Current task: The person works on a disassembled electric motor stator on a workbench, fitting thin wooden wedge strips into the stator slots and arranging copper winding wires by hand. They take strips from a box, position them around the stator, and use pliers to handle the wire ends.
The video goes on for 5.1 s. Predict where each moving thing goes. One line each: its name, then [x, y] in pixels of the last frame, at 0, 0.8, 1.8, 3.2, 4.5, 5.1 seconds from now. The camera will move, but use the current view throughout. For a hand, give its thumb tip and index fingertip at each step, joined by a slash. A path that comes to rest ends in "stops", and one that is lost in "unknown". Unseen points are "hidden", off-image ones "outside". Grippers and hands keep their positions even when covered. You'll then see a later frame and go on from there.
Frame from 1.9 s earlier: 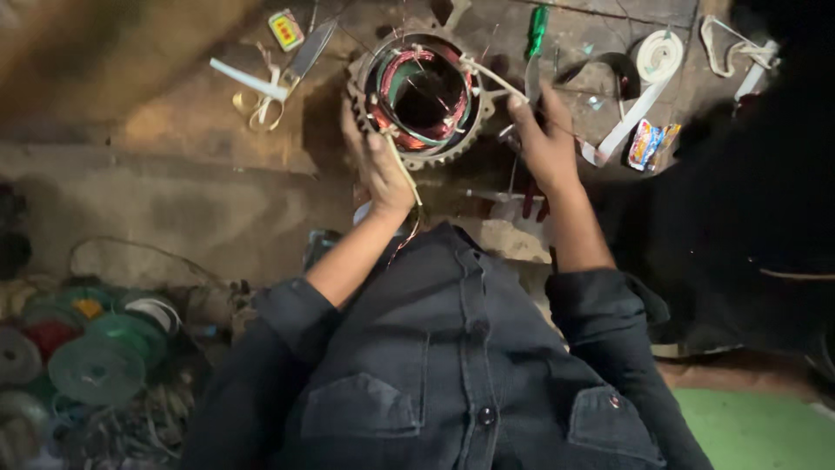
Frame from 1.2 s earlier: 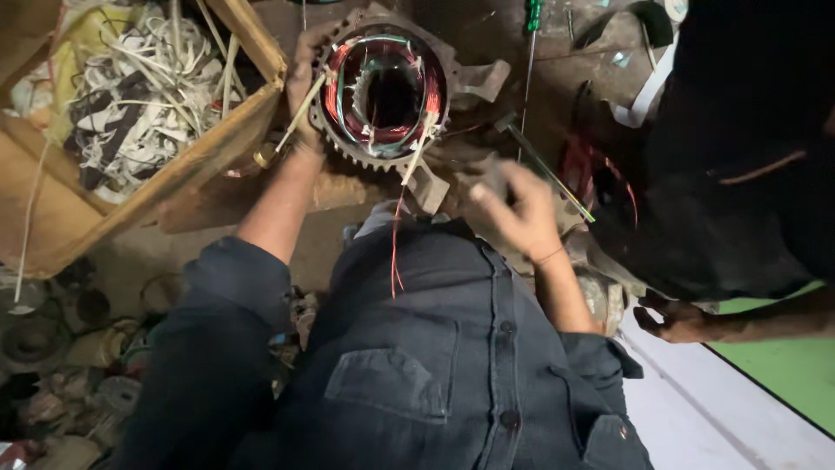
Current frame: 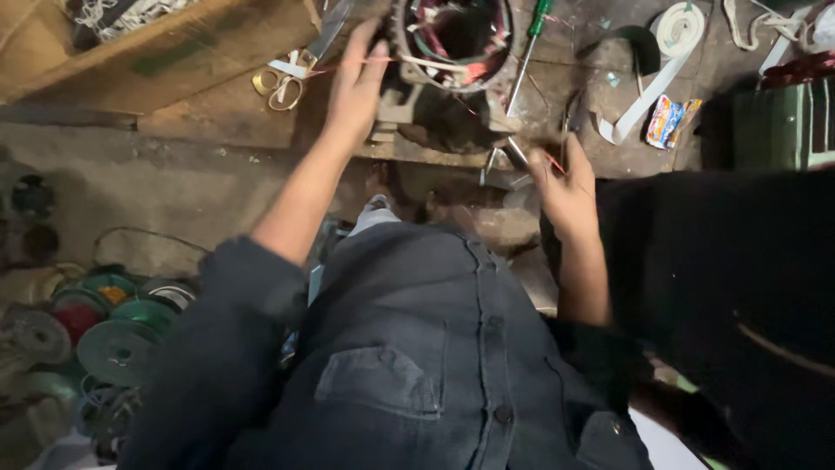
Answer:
motor stator with copper windings: [454, 39] [446, 57] stops
dark-bladed knife: [571, 120] [534, 217] [420, 143] [379, 157] [399, 179] [400, 166]
copper lead wires in white sleeve: [415, 61] [415, 61] [406, 113] [397, 118] [415, 123] [416, 117]
left hand: [379, 42]/[379, 13] [495, 132]/[522, 94] [362, 165]/[345, 158] [338, 188]/[335, 181] [364, 203]/[374, 179] [365, 199]/[376, 170]
right hand: [538, 157]/[535, 152] [526, 241]/[538, 227] [385, 156]/[389, 163] [385, 185]/[392, 175] [414, 181]/[416, 163] [425, 166]/[426, 163]

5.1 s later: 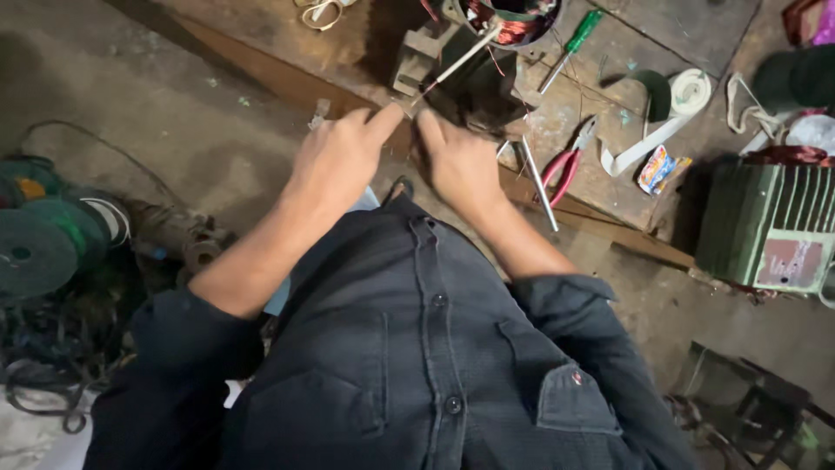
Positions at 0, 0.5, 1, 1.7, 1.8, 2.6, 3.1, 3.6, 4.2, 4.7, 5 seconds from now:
dark-bladed knife: [415, 117] [406, 126] [405, 146] [440, 100] [419, 110] [438, 92] [439, 89] [410, 120] [435, 92] [407, 133] [411, 119]
left hand: [373, 133]/[394, 108] [363, 131]/[387, 104] [385, 146]/[389, 131] [370, 144]/[391, 122] [369, 144]/[388, 115] [373, 141]/[394, 118] [380, 147]/[386, 131] [372, 143]/[393, 122] [376, 138]/[379, 124] [374, 141]/[394, 115] [369, 142]/[393, 120]
right hand: [440, 126]/[442, 122] [422, 140]/[429, 116] [421, 146]/[430, 128] [429, 133]/[436, 122] [428, 128]/[438, 117] [429, 116]/[440, 109] [427, 129]/[436, 116] [438, 124]/[439, 117] [424, 131]/[433, 124] [440, 133]/[440, 115] [428, 136]/[433, 112]

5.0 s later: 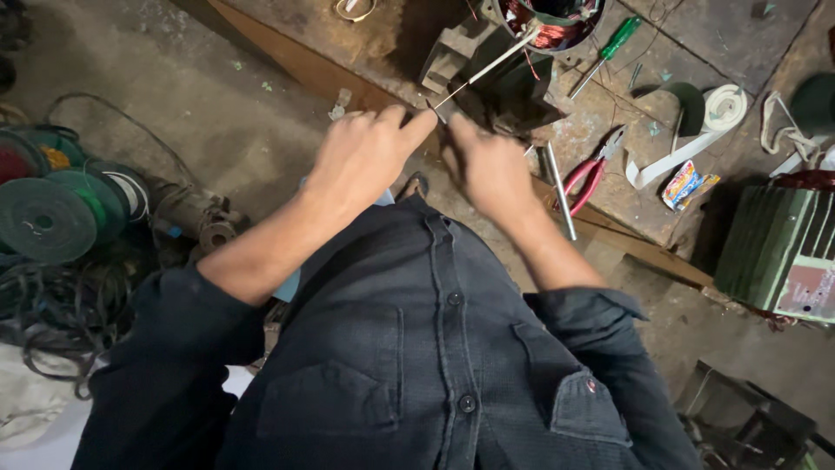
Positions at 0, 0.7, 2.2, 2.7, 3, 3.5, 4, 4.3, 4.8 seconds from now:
dark-bladed knife: [440, 119] [497, 90] [471, 80] [465, 96] [483, 111] [442, 116] [437, 128] [502, 87] [470, 87]
left hand: [397, 140]/[422, 119] [426, 130]/[426, 127] [398, 128]/[419, 110] [402, 135]/[414, 115] [435, 147]/[442, 140] [408, 128]/[431, 107] [417, 143]/[431, 110] [427, 122]/[431, 108] [411, 140]/[417, 129]
right hand: [455, 137]/[463, 114] [486, 118]/[499, 118] [466, 115]/[470, 103] [448, 128]/[457, 121] [476, 130]/[487, 121] [452, 131]/[460, 104] [448, 143]/[449, 114] [490, 112]/[506, 112] [449, 119]/[464, 108]

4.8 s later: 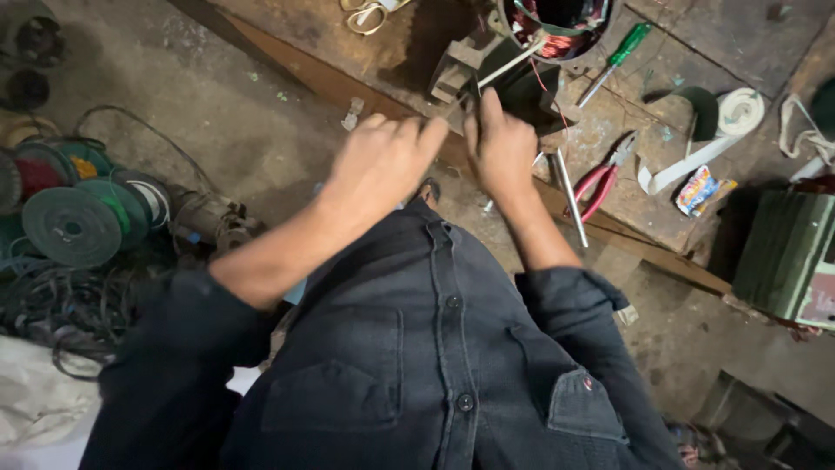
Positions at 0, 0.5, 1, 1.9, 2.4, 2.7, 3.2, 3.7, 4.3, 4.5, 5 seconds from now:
dark-bladed knife: [475, 94] [465, 111] [452, 118] [464, 107] [502, 112] [549, 115] [516, 117] [438, 124] [455, 110] [473, 97] [465, 94]
copper lead wires in white sleeve: [491, 78] [490, 90] [484, 80] [488, 75] [492, 76] [514, 55] [498, 69] [488, 78] [481, 75] stops
left hand: [416, 146]/[422, 135] [437, 160]/[437, 159] [410, 143]/[426, 126] [417, 131]/[420, 117] [434, 130]/[439, 93] [475, 95]/[482, 80] [466, 106]/[464, 91] [429, 145]/[412, 141] [425, 138]/[413, 136] [396, 122]/[400, 106] [396, 144]/[412, 122]
right hand: [455, 125]/[469, 114] [465, 136]/[474, 123] [449, 140]/[462, 121] [462, 131]/[480, 120] [493, 129]/[498, 131] [537, 132]/[542, 121] [508, 140]/[513, 135] [451, 144]/[461, 128] [457, 140]/[463, 120] [472, 124]/[485, 108] [455, 126]/[467, 115]

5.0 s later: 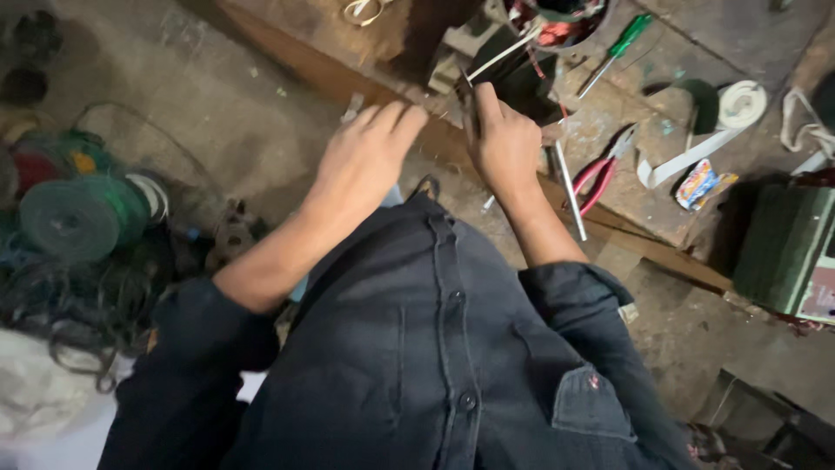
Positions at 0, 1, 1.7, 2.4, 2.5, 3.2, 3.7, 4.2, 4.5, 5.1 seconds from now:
dark-bladed knife: [467, 91] [466, 102] [440, 116] [469, 100] [511, 83] [442, 124] [533, 77] [464, 99] [473, 95] [468, 94]
left hand: [398, 142]/[414, 120] [407, 133]/[427, 109] [398, 133]/[425, 103] [442, 158]/[448, 148] [436, 146]/[446, 131] [410, 131]/[420, 112] [443, 136]/[456, 116] [410, 137]/[430, 119] [415, 141]/[433, 123] [406, 131]/[440, 105]
right hand: [457, 123]/[468, 112] [461, 133]/[469, 122] [454, 131]/[466, 109] [472, 129]/[484, 121] [494, 111]/[508, 113] [454, 142]/[461, 128] [512, 105]/[520, 106] [456, 127]/[470, 117] [458, 124]/[472, 113] [467, 116]/[477, 105]

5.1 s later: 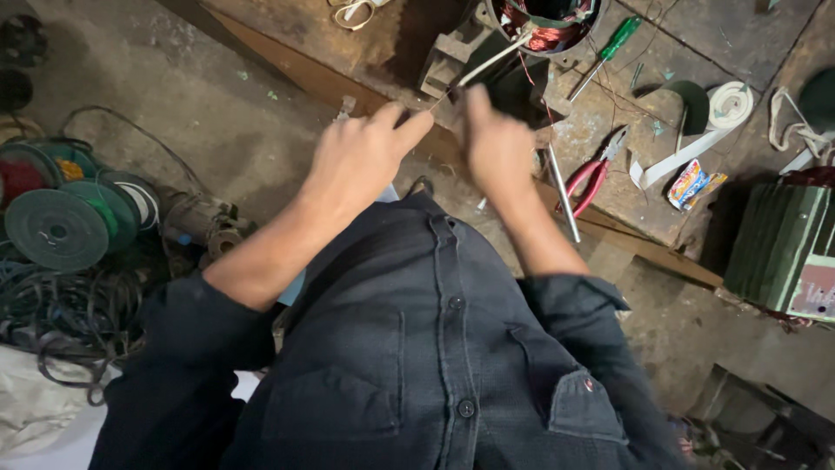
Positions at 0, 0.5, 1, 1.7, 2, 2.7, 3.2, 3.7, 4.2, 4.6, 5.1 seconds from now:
motor stator with copper windings: [532, 31] [532, 31] [532, 31] [532, 31] [532, 31] [532, 31] [532, 31] [532, 31] outside outside outside
dark-bladed knife: [457, 98] [431, 133] [459, 100] [533, 93] [501, 100] [445, 122] [672, 144] [645, 128] [645, 128] [645, 128] hidden
copper lead wires in white sleeve: [475, 73] [476, 78] [477, 78] [497, 67] [482, 80] stops
left hand: [394, 137]/[428, 110] [412, 139]/[415, 127] [396, 143]/[425, 119] [473, 85]/[466, 71] [428, 129]/[426, 123] [414, 135]/[411, 145] [352, 131]/[356, 137] [424, 68]/[429, 22] [445, 80]/[454, 64] [473, 100]/[472, 82] [598, 138]/[582, 105]
right hand: [456, 120]/[466, 109] [436, 144]/[443, 123] [457, 131]/[457, 108] [517, 114]/[528, 113] [490, 127]/[503, 120] [435, 147]/[450, 132] [646, 152]/[645, 144] [638, 127]/[674, 113] [533, 152]/[544, 126] [567, 121]/[566, 92] [644, 3]/[627, 7]

